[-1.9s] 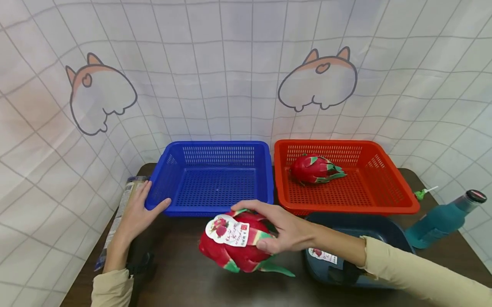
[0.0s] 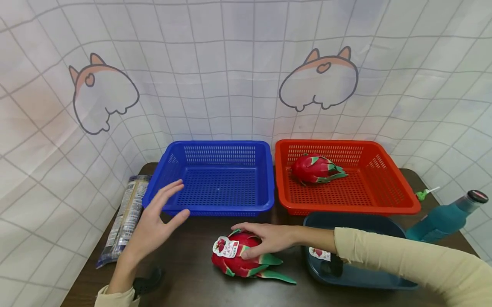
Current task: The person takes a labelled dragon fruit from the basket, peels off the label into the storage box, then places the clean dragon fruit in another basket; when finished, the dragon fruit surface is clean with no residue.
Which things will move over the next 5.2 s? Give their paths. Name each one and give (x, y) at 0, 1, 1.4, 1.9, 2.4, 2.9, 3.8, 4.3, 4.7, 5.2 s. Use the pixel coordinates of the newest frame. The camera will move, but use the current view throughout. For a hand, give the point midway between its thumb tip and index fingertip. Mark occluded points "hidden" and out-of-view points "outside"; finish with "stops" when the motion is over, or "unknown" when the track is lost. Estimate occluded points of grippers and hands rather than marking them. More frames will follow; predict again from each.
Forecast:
white and red fruit label sticker: (226, 247) (226, 250) (227, 250) (227, 250) (228, 251) (227, 251) (227, 252) (226, 250) (272, 238) (353, 248)
left hand: (188, 197) (233, 248) (235, 250) stops
right hand: (237, 238) (244, 244) (232, 245) (229, 241) (229, 239) (230, 237) (228, 240) (227, 235) (269, 225) (342, 237)

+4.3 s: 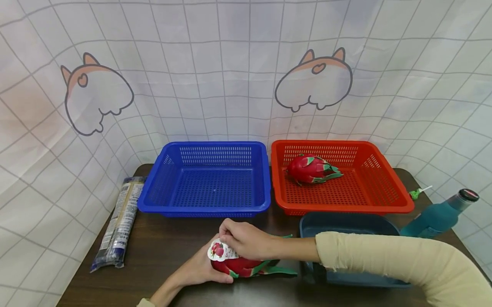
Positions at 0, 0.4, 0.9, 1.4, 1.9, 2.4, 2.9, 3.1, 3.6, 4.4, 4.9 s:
white and red fruit label sticker: (222, 251) (269, 238) (349, 248) (354, 250) (352, 251) stops
right hand: (223, 236) (265, 226) (338, 236) (344, 239) (342, 240) (339, 244) (338, 246) (337, 247) (338, 238) (376, 189) (378, 191)

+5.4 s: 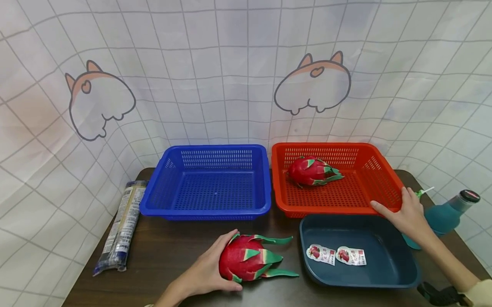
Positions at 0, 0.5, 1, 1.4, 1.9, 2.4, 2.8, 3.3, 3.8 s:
red dragon fruit with long green tips: (244, 258) (246, 257) (243, 245) (257, 222) (307, 179) (327, 174) (328, 181) (330, 190) hidden
left hand: (241, 253) (243, 254) (241, 242) (255, 219) (301, 177) (321, 174) (322, 182) (323, 193) unknown

